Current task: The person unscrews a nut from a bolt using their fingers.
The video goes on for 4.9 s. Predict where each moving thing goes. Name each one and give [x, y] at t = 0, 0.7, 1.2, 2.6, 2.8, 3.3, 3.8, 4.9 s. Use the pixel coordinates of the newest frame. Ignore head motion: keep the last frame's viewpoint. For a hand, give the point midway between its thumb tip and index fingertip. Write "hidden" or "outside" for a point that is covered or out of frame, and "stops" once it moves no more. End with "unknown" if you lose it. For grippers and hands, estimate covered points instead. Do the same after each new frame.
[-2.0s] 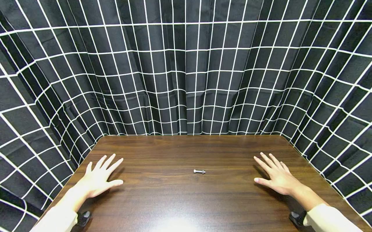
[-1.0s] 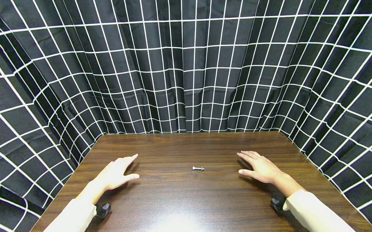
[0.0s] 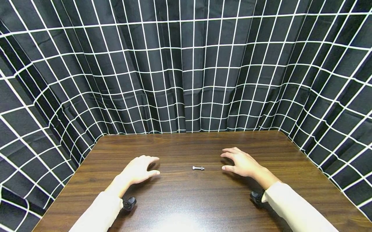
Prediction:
silver metal bolt: [198, 168] [198, 168] [198, 168] [197, 167] [196, 164] [194, 156] stops
small silver hex nut: [202, 168] [202, 168] [202, 168] [202, 167] [201, 164] [199, 156] stops
left hand: [162, 166] [174, 165] [185, 165] [197, 167] [196, 164] [194, 157] stops
right hand: [225, 162] [215, 160] [208, 164] [206, 167] [205, 164] [203, 156] [202, 152] [204, 156]

